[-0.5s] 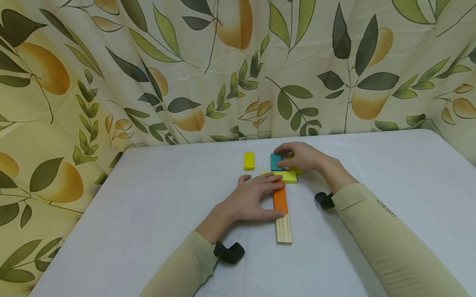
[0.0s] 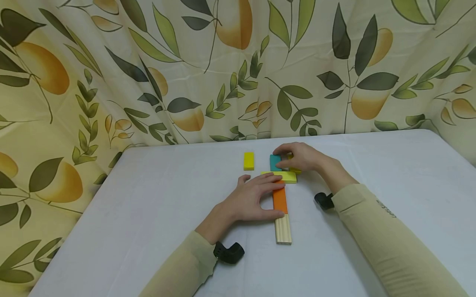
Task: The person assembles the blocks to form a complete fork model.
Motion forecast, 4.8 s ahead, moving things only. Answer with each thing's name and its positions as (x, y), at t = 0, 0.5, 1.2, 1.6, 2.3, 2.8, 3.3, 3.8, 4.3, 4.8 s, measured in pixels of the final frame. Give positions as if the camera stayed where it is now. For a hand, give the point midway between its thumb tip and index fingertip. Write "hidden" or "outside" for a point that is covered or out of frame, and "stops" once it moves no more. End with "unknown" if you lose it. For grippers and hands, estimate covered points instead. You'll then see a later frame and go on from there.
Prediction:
right hand: (282, 160) (283, 160) (283, 160) (286, 159) (294, 159) (291, 167) (285, 174) (284, 178) (284, 180) unknown

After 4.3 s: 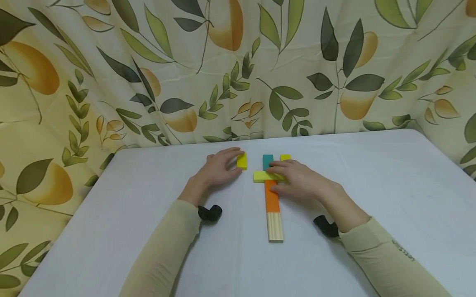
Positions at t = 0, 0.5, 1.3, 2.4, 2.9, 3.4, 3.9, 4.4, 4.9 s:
short yellow wooden block: (242, 161) (242, 161) (242, 161) (249, 161) (252, 162) (253, 162) (252, 163) (253, 164) hidden
left hand: (251, 161) (250, 160) (250, 161) (257, 161) (260, 163) stops

